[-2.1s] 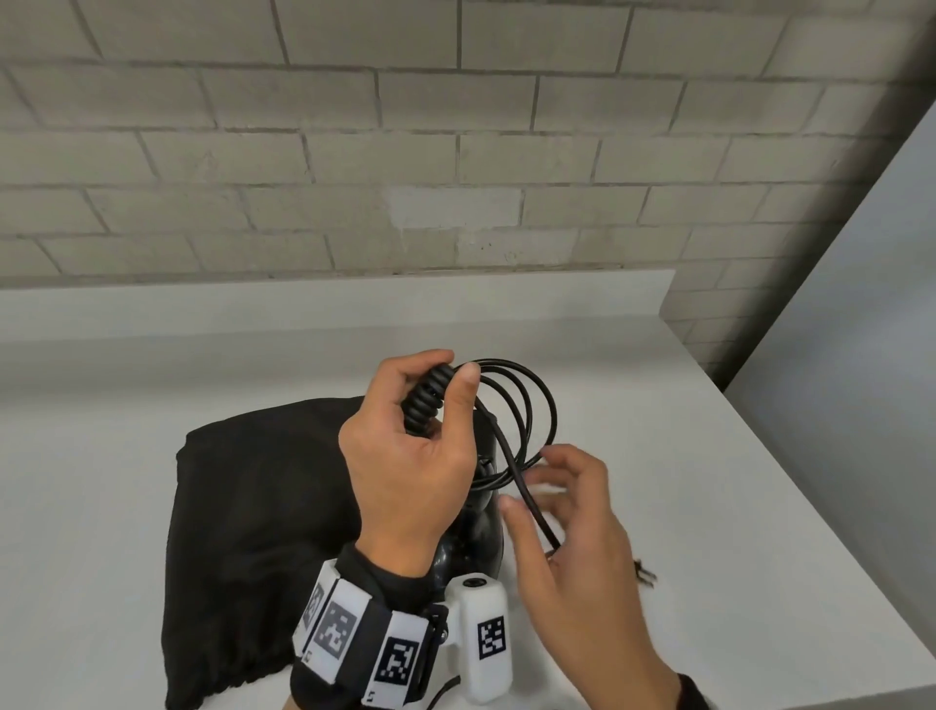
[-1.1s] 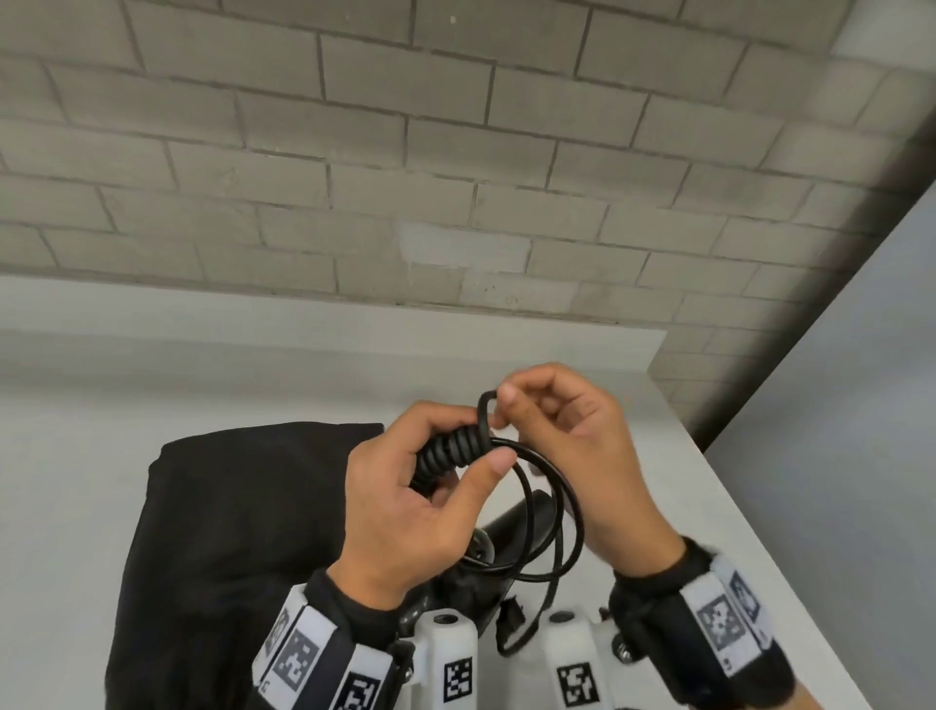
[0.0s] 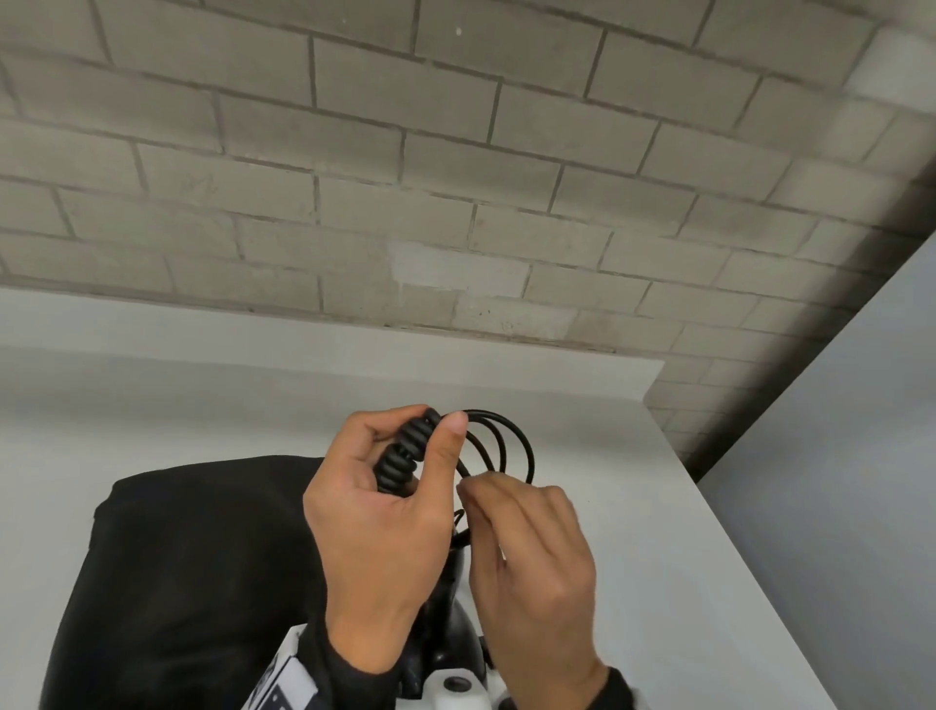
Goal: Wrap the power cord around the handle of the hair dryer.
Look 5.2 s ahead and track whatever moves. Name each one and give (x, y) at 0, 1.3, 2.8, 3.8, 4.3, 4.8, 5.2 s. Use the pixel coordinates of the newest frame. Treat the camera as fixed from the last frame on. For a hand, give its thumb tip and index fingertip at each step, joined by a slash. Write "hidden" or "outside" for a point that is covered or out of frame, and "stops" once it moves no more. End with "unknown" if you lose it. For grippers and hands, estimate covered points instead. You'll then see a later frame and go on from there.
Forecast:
black hair dryer with power cord: (443, 608) (452, 567) (442, 579) (491, 602) (490, 614) (478, 599) (495, 590)
left hand: (466, 429)/(438, 419) (452, 422)/(448, 409) (454, 442)/(446, 441) (552, 526)/(526, 480) (540, 492)/(524, 473) (521, 444)/(500, 438) (534, 463)/(513, 442)
right hand: (472, 497)/(471, 484) (542, 519)/(519, 512) (687, 520)/(631, 543) (557, 418)/(555, 431) (557, 434)/(552, 455) (503, 525)/(507, 501) (517, 504)/(539, 492)

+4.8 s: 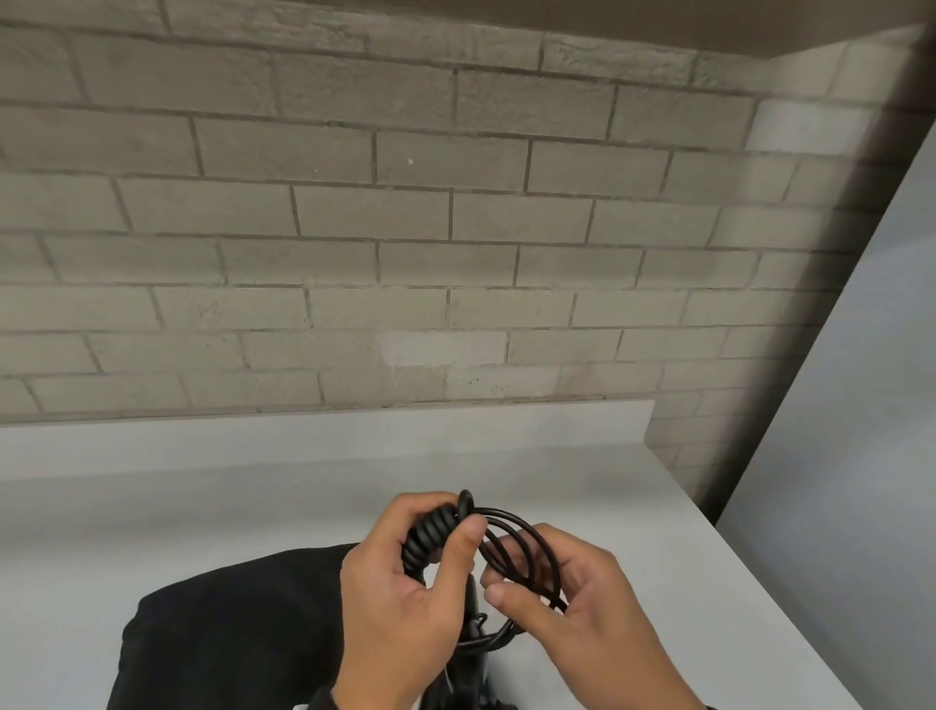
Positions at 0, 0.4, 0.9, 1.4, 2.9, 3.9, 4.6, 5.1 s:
black hair dryer with power cord: (467, 666) (483, 656) (480, 667) (486, 684) (467, 668) (505, 656) (511, 669) (491, 699)
left hand: (486, 515)/(470, 511) (502, 530)/(484, 512) (498, 517)/(474, 471) (503, 531)/(487, 497) (473, 523)/(455, 493) (517, 582)/(514, 558) (532, 592)/(516, 559) (520, 567)/(500, 535)
right hand: (489, 591)/(489, 568) (501, 569)/(516, 555) (494, 559)/(490, 574) (538, 537)/(526, 564) (548, 648)/(546, 636) (717, 438)/(693, 426) (568, 514)/(555, 551) (552, 563)/(549, 531)

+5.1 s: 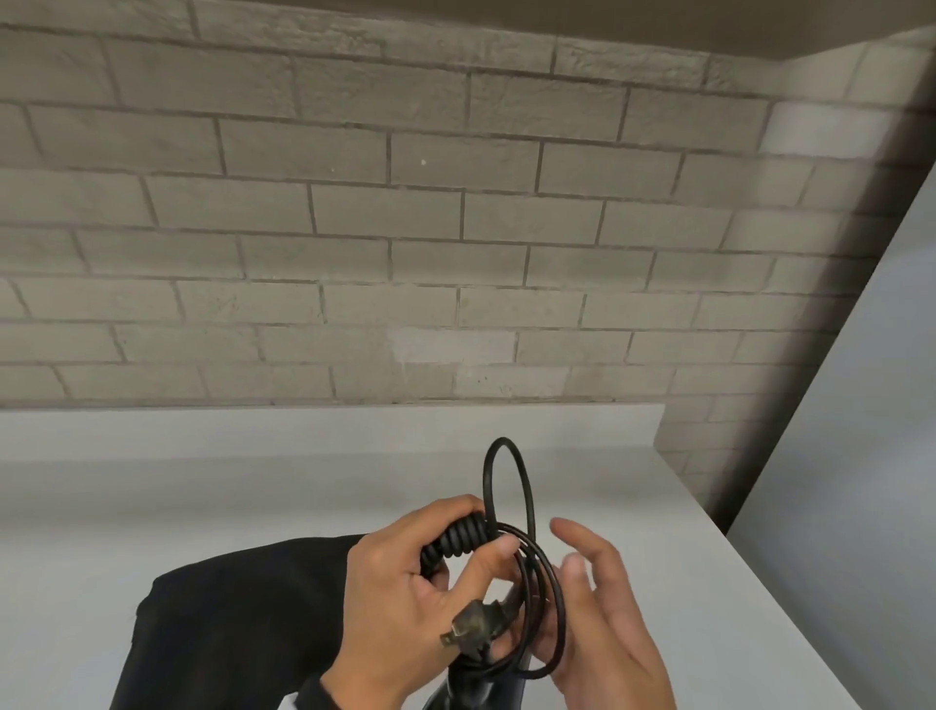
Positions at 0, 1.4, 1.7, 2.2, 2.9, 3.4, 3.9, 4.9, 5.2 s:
black hair dryer with power cord: (483, 676) (454, 671) (450, 678) (476, 705) (498, 702) outside outside (478, 707) outside
left hand: (515, 551)/(497, 520) (479, 523)/(452, 511) (477, 534)/(464, 478) (535, 661)/(518, 562) (526, 613)/(523, 571) (515, 588)/(508, 542) (508, 578)/(501, 538) (519, 595)/(501, 544) (534, 603)/(520, 563)
right hand: (546, 548)/(545, 519) (730, 610)/(687, 572) (691, 588)/(661, 571) (695, 455)/(650, 458) (589, 514)/(557, 511) (497, 618)/(488, 567) (466, 697)/(496, 605) (549, 609)/(556, 596) (593, 561)/(583, 570)

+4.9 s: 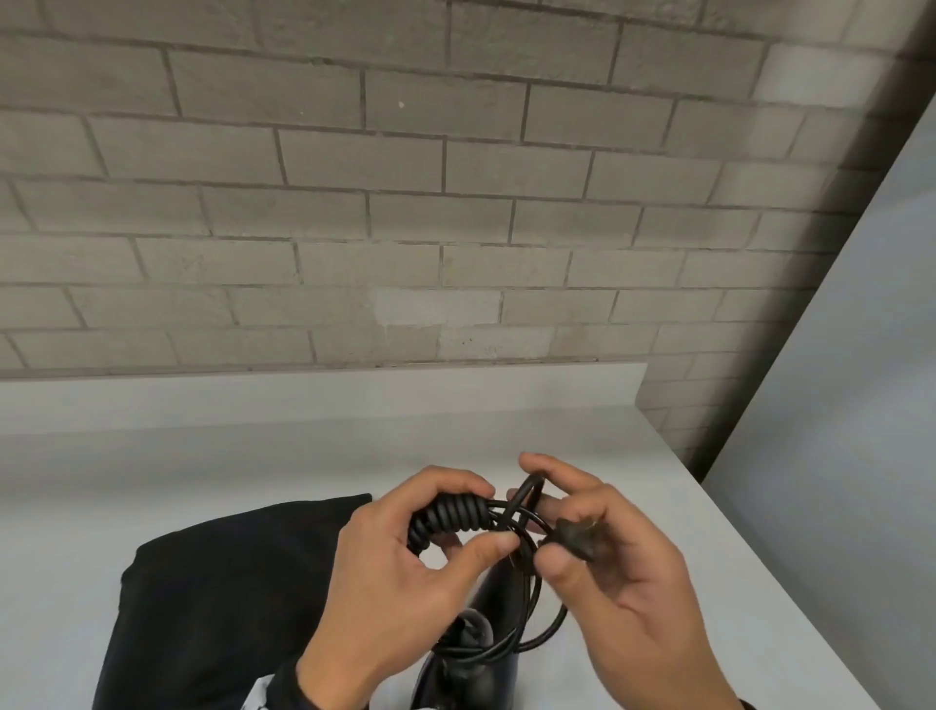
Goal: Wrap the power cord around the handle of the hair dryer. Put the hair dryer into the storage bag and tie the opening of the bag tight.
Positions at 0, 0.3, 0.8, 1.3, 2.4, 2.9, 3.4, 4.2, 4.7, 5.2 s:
black hair dryer with power cord: (475, 651) (470, 662) (445, 657) (464, 671) (476, 678) (462, 676) (446, 687) (437, 659) (465, 680) (476, 706)
left hand: (513, 545)/(494, 498) (528, 552)/(513, 515) (515, 529)/(493, 487) (540, 560)/(528, 511) (549, 585)/(540, 536) (539, 564)/(527, 518) (545, 549)/(518, 496) (487, 507)/(466, 469) (433, 500)/(504, 484) (516, 522)/(534, 507)
right hand: (546, 556)/(551, 544) (591, 508)/(578, 518) (750, 468)/(682, 479) (668, 418)/(639, 453) (506, 598)/(492, 575) (516, 619)/(479, 576) (473, 634)/(524, 564) (527, 648)/(564, 626) (497, 676)/(553, 660) (528, 650)/(555, 568)

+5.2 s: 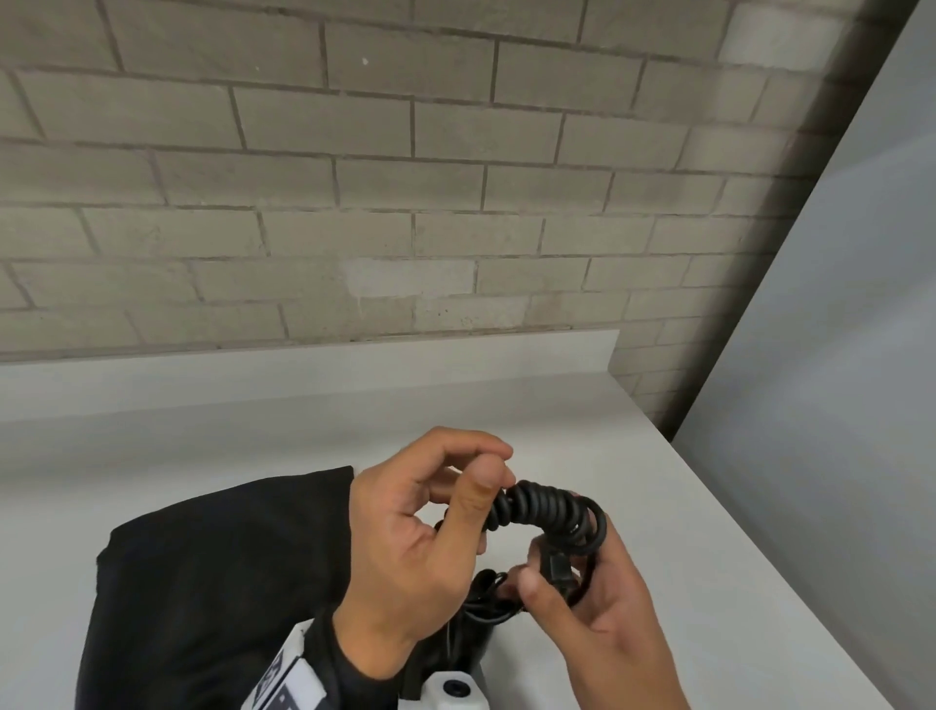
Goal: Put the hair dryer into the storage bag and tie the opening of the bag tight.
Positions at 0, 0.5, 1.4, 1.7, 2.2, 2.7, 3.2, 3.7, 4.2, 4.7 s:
black hair dryer with power cord: (462, 637) (480, 622) (523, 539) (514, 535) (516, 536) (515, 539) (538, 550) (577, 568) (596, 572) (598, 570)
black drawstring storage bag: (219, 593) (219, 593) (219, 593) (219, 593) (219, 593) (219, 593) (219, 593) (219, 593) (260, 610) (296, 597)
left hand: (495, 460)/(512, 451) (532, 640)/(543, 578) (499, 586)/(531, 572) (534, 653)/(504, 545) (545, 668)/(518, 593) outside/(510, 578) outside/(536, 598) outside/(339, 707) (400, 688)/(381, 663) (427, 562)/(427, 559)
right hand: (510, 588)/(534, 513) (581, 582)/(558, 558) (579, 637)/(563, 623) (560, 654)/(540, 642) (547, 693)/(589, 684) outside/(508, 654) (501, 602)/(509, 638) (538, 663)/(552, 626) (562, 700)/(577, 650) (560, 704)/(586, 624)

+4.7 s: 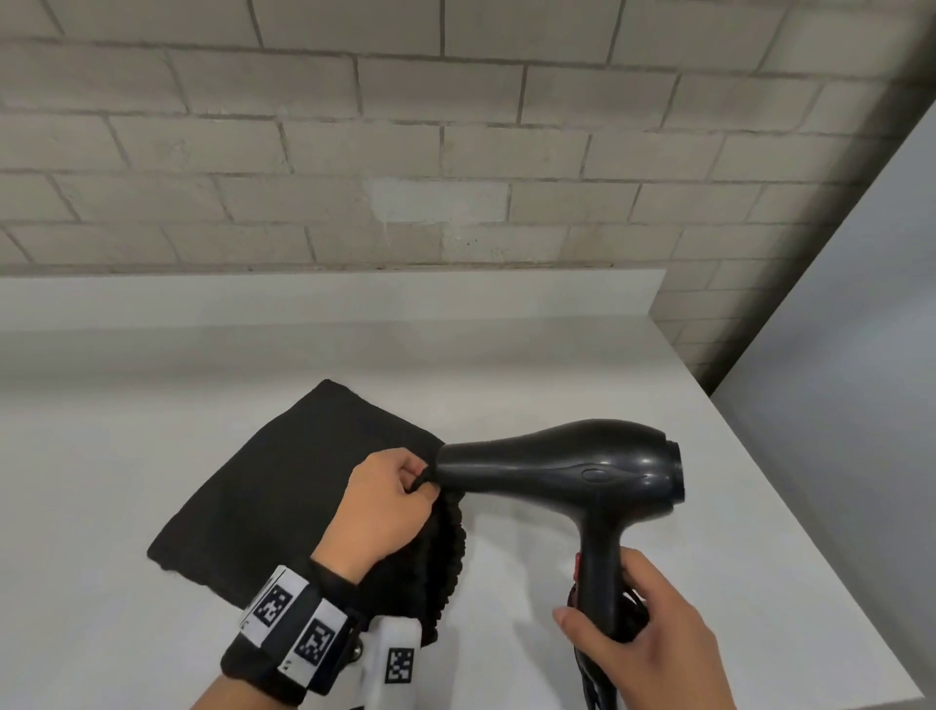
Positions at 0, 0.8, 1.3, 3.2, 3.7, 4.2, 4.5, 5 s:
black hair dryer with power cord: (601, 505) (584, 499) (502, 519) (461, 573) hidden hidden hidden hidden
black drawstring storage bag: (300, 498) (307, 468) (329, 470) (433, 453) (448, 456) (447, 453) (450, 465) (454, 468)
left hand: (435, 483)/(435, 480) (444, 395)/(416, 415) (493, 399)/(460, 424) (465, 545)/(444, 569) (433, 591)/(434, 570) (405, 588)/(397, 556) (416, 623)/(369, 561) (420, 601)/(388, 608)
right hand: (547, 622)/(582, 554) (556, 617)/(579, 572) (502, 634)/(514, 566) (466, 535)/(463, 519) (462, 518)/(460, 501) (438, 530)/(439, 517) (470, 586)/(461, 572) (531, 556)/(543, 529)

